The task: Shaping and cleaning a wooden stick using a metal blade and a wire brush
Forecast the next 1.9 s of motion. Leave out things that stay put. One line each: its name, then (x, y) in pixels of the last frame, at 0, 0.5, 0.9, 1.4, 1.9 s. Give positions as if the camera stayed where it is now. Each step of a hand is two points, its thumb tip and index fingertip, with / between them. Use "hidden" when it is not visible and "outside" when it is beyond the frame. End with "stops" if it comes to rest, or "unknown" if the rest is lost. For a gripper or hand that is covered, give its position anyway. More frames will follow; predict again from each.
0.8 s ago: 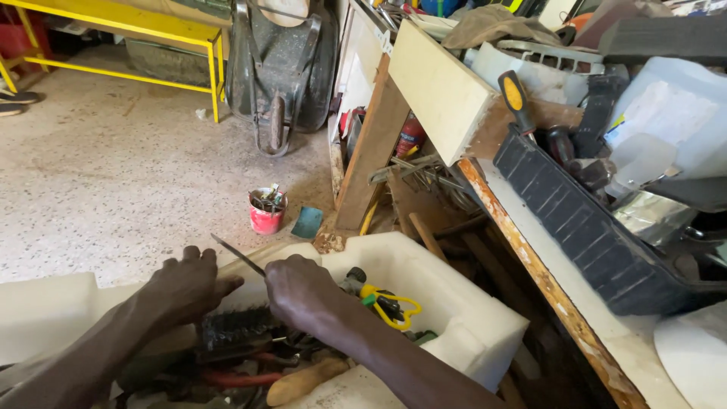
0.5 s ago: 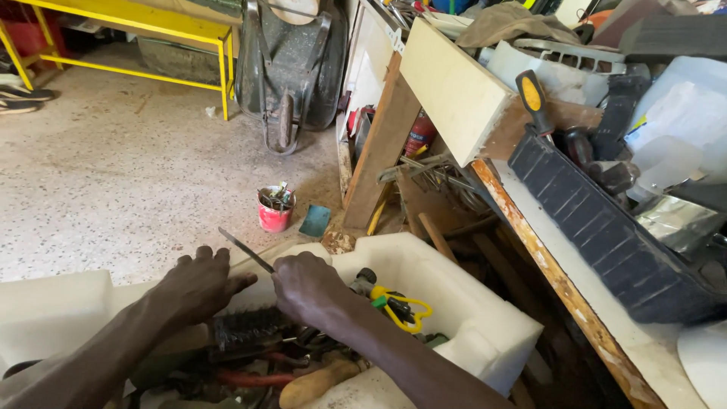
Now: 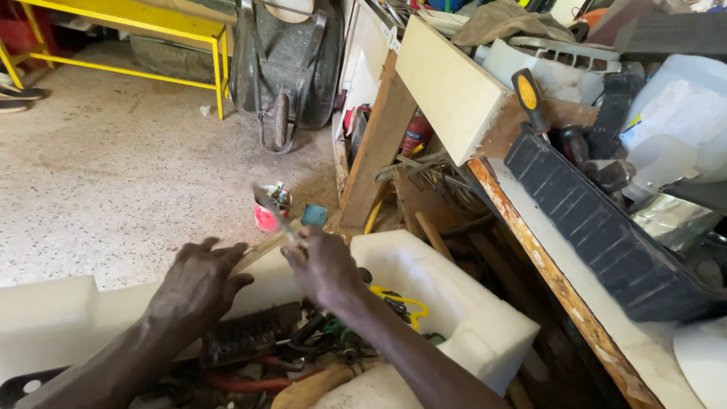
thin metal blade knife: (277, 216) (293, 206) (276, 215) (270, 240) (260, 260)
long pale wooden stick: (244, 260) (252, 249) (249, 256) (168, 285) (160, 294)
left hand: (249, 279)/(246, 248) (251, 253)/(248, 271) (252, 261)/(250, 260) (245, 264)/(249, 255) (242, 269)/(241, 259)
right hand: (287, 252)/(299, 240) (281, 225)/(284, 238) (300, 247)/(302, 258) (298, 274)/(297, 272) (283, 284)/(275, 287)

